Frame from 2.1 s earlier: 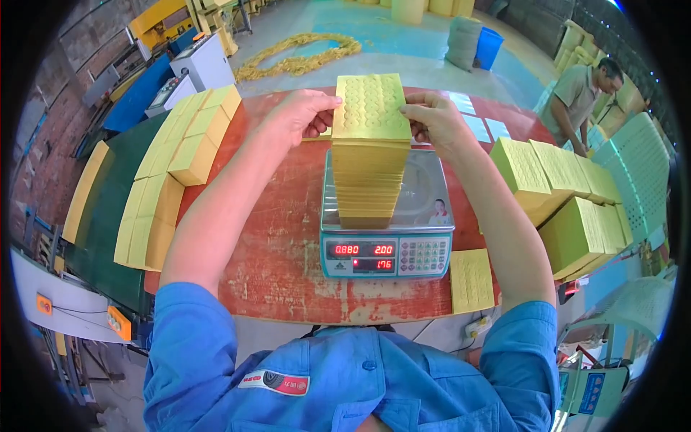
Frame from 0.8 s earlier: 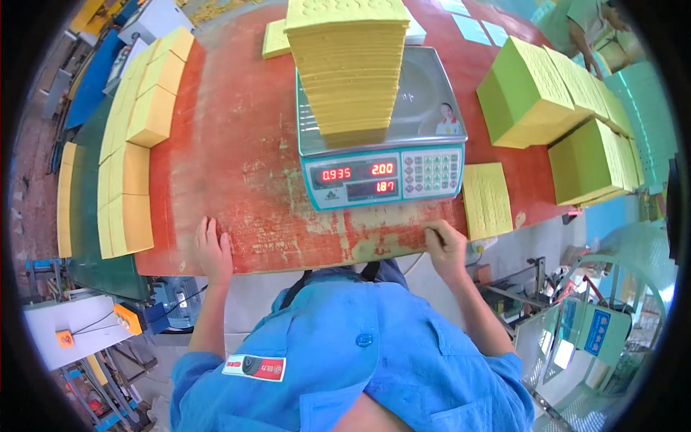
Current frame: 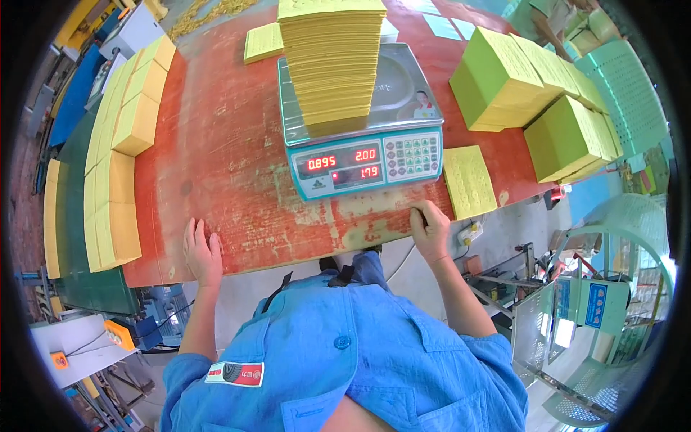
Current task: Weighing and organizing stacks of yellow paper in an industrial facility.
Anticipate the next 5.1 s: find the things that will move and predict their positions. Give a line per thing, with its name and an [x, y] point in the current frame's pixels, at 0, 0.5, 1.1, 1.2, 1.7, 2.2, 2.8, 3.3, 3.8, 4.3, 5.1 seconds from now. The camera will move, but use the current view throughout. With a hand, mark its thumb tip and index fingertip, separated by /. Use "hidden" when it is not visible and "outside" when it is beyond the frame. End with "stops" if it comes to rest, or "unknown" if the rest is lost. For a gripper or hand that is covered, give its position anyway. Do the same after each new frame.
tall yellow paper stack: [331, 59] [331, 59] [313, 51] [325, 51] [386, 66] [488, 142] [523, 139] [535, 133] [546, 134] stops
tall yellow paper stack: [493, 81] [493, 81] [493, 81] [493, 81] [493, 81] [493, 81] [493, 81] [493, 81] [493, 81] [464, 69] [455, 71]
tall yellow paper stack: [540, 73] [540, 73] [540, 73] [540, 73] [540, 73] [540, 73] [540, 73] [540, 73] [540, 73] [507, 68] [499, 71]
tall yellow paper stack: [567, 78] [567, 78] [567, 78] [567, 78] [567, 78] [567, 78] [567, 78] [567, 78] [567, 78] [539, 74] [530, 80]
tall yellow paper stack: [586, 86] [586, 86] [586, 86] [586, 86] [586, 86] [586, 86] [586, 86] [586, 86] [586, 86] [570, 84] [561, 86]
tall yellow paper stack: hidden [592, 91] [592, 91] [592, 91] [592, 91] [592, 91] [592, 91] [592, 91] [592, 91] [585, 91] [577, 90]
tall yellow paper stack: hidden [603, 100] [603, 100] [603, 100] [603, 100] [603, 100] [603, 100] [603, 100] [603, 100] [599, 96] [590, 92]
left hand: [212, 237]/[200, 223] [179, 119]/[204, 110] [270, 11]/[285, 29] [288, 14]/[302, 32] [367, 11]/[365, 30] [496, 108]/[483, 128] [533, 125]/[521, 132] [544, 127]/[525, 129] [457, 119]/[436, 84] [478, 124]/[474, 110] [467, 129]/[450, 115]
right hand: [416, 211]/[414, 207] [426, 141]/[425, 132] [346, 71]/[345, 62] [365, 85]/[364, 72] [409, 140]/[390, 135] [515, 186]/[501, 177] [538, 186]/[527, 180] [523, 190]/[529, 183] [597, 80]/[595, 76] [598, 104]/[593, 109] [594, 99]/[588, 103]

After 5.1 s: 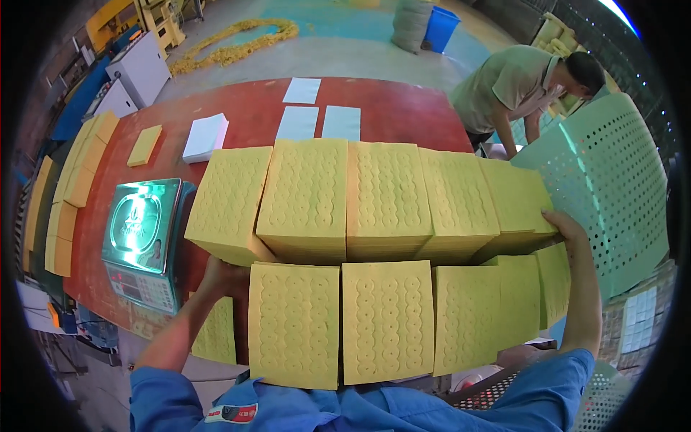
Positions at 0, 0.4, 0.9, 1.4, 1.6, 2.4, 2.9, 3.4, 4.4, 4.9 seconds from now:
tall yellow paper stack: [229, 205] [228, 183] [231, 138] [234, 122] [238, 121] [233, 119] [242, 109] [244, 94] stops
tall yellow paper stack: [304, 197] [296, 180] [284, 133] [284, 117] [289, 117] [285, 117] [293, 106] [293, 96] [295, 89] [295, 89]
tall yellow paper stack: [389, 199] [371, 185] [343, 139] [335, 124] [344, 120] [340, 123] [345, 110] [345, 99] stops
tall yellow paper stack: [458, 203] [441, 191] [406, 144] [393, 132] [402, 130] [400, 132] [401, 117] [400, 103] [396, 94] [396, 94]
tall yellow paper stack: [501, 205] [489, 193] [454, 150] [444, 138] [450, 138] [449, 138] [448, 123] [444, 107] [434, 105] [434, 105]
tall yellow paper stack: [533, 203] [525, 196] [491, 156] [480, 145] [489, 147] [491, 141] [485, 127] [477, 108] [467, 112] [467, 112]
left hand: [257, 268]/[247, 248] [248, 246]/[243, 227] [240, 193]/[235, 175] [239, 172]/[232, 158] [242, 173]/[236, 160] [246, 167]/[234, 159] [254, 153]/[243, 147] [261, 133]/[249, 130] [207, 250]/[238, 259] [230, 243]/[244, 204]
right hand: [545, 211]/[537, 216] [534, 191]/[528, 195] [501, 140]/[499, 148] [495, 125]/[491, 132] [523, 150]/[519, 164] [443, 201]/[444, 192] [439, 182]/[442, 175] [435, 159]/[443, 153] [539, 165]/[538, 169] [546, 237]/[541, 222]

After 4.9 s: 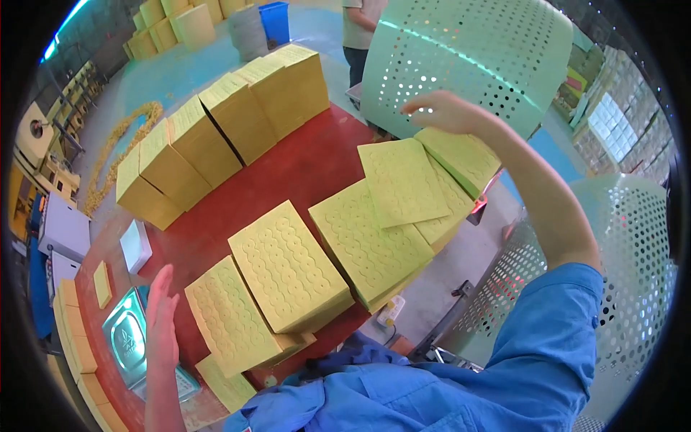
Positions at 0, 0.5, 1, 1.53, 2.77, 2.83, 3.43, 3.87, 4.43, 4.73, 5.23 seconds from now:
tall yellow paper stack: [238, 319] [238, 319] [238, 319] [232, 324] [209, 283] [206, 274] [183, 221] [195, 216] [187, 207] stops
tall yellow paper stack: [289, 268] [289, 268] [289, 268] [288, 269] [254, 236] [249, 228] [222, 182] [231, 173] [217, 179] stops
tall yellow paper stack: [367, 243] [367, 243] [367, 243] [370, 240] [317, 206] [308, 197] [266, 148] [261, 149] [273, 152] stops
tall yellow paper stack: [437, 211] [437, 211] [437, 211] [424, 191] [363, 160] [355, 152] [304, 117] [296, 112] [306, 109] stops
tall yellow paper stack: [462, 159] [462, 159] [462, 159] [461, 152] [398, 121] [389, 115] [337, 88] [329, 82] stops
loose yellow paper sheet: [404, 181] [420, 186] [426, 192] [427, 189] [365, 154] [357, 146] [305, 105] [297, 99] hidden hidden hidden
left hand: [165, 296]/[165, 267] [255, 246]/[243, 204] [271, 269]/[264, 222] [246, 367]/[229, 345] [261, 327]/[241, 309] [253, 318]/[235, 301] [219, 259]/[207, 244] [219, 253]/[204, 241] [240, 369]/[236, 363] outside/[217, 430] outside
right hand: [420, 119]/[410, 112] [394, 148]/[371, 149] [400, 158]/[380, 154] [480, 146]/[474, 155] [414, 140]/[413, 148] [407, 135]/[407, 142] [361, 108]/[363, 116] [360, 118]/[356, 107] [328, 137]/[329, 147] [229, 403]/[224, 404] outside

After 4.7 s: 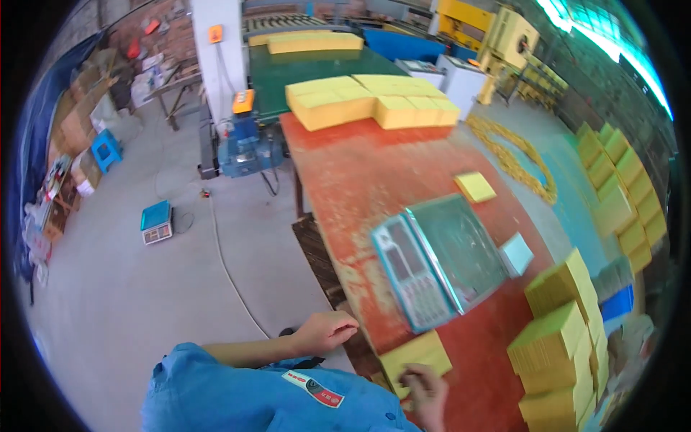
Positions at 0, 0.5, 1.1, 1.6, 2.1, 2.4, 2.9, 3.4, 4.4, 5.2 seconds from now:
short yellow paper stack: [395, 112] [395, 112] [395, 112] [399, 115] [407, 140] [371, 181] [323, 206] [463, 207] [467, 225] [467, 225]
short yellow paper stack: [423, 111] [423, 111] [423, 111] [423, 111] [423, 111] [423, 111] [423, 111] [423, 111] [429, 116] [410, 160]
left hand: [358, 331]/[359, 327] [256, 251]/[257, 238] [312, 163]/[319, 142] [406, 113]/[409, 104] [410, 141]/[419, 128] [365, 182]/[391, 169] [318, 201]/[339, 181] [450, 201]/[463, 217] [436, 116]/[433, 103] [399, 163]/[424, 150]
right hand: [414, 378]/[412, 371] [292, 271]/[287, 268] [315, 207]/[312, 203] [341, 228]/[348, 219] [338, 226]/[347, 219] [334, 223]/[340, 219] [303, 232]/[313, 224] [436, 228]/[477, 220] [336, 221]/[349, 212] [336, 210]/[350, 203]

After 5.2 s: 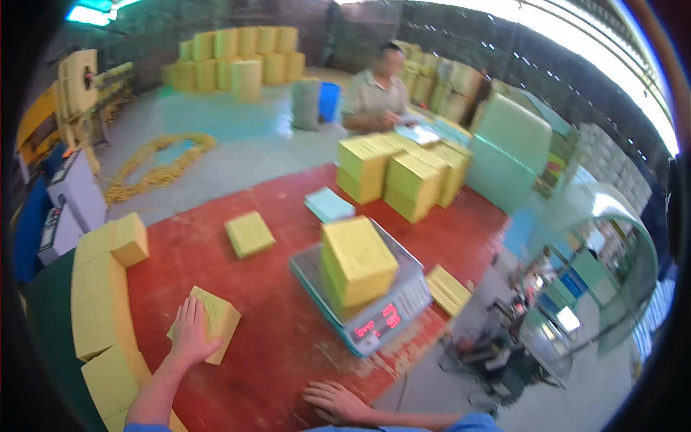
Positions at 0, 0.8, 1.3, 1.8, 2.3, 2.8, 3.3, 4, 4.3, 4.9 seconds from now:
short yellow paper stack: [207, 324] [297, 421] outside outside [336, 344] [360, 220] [360, 226] [350, 222] [356, 227] [356, 227]
left hand: [216, 341]/[194, 303] outside outside outside [298, 417]/[285, 382] [332, 217]/[315, 223] [340, 221]/[316, 228] [317, 247]/[314, 241] [281, 289]/[274, 282] [277, 413]/[253, 409]
right hand: [318, 410]/[306, 397] [310, 412]/[298, 401] [326, 425]/[316, 411] outside/[312, 415] [377, 318]/[346, 317] [365, 217]/[351, 222] [363, 221]/[351, 223] [364, 214]/[343, 215] [376, 212]/[361, 212] [448, 266]/[443, 258]

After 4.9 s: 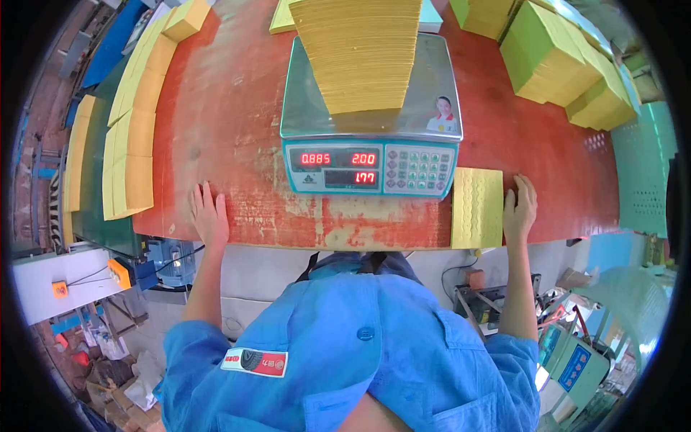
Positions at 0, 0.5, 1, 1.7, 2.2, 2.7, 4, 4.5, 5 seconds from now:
thin bunch of yellow sheets: hidden hidden hidden hidden [260, 7] [284, 5] [252, 212] [216, 242] [228, 217]
left hand: [220, 197]/[205, 184] [219, 190]/[206, 178] [256, 192]/[263, 186] [352, 214]/[352, 203] [224, 126]/[225, 120] [297, 25]/[294, 16] [273, 248]/[269, 244] [229, 232]/[228, 218] [244, 220]/[246, 214]
right hand: [514, 194]/[518, 180] [515, 186]/[518, 175] [524, 191]/[525, 182] [520, 201]/[518, 193] [352, 238]/[344, 234] [359, 236]/[353, 230] [309, 210]/[303, 208] [282, 209]/[270, 201] [284, 201]/[277, 185]

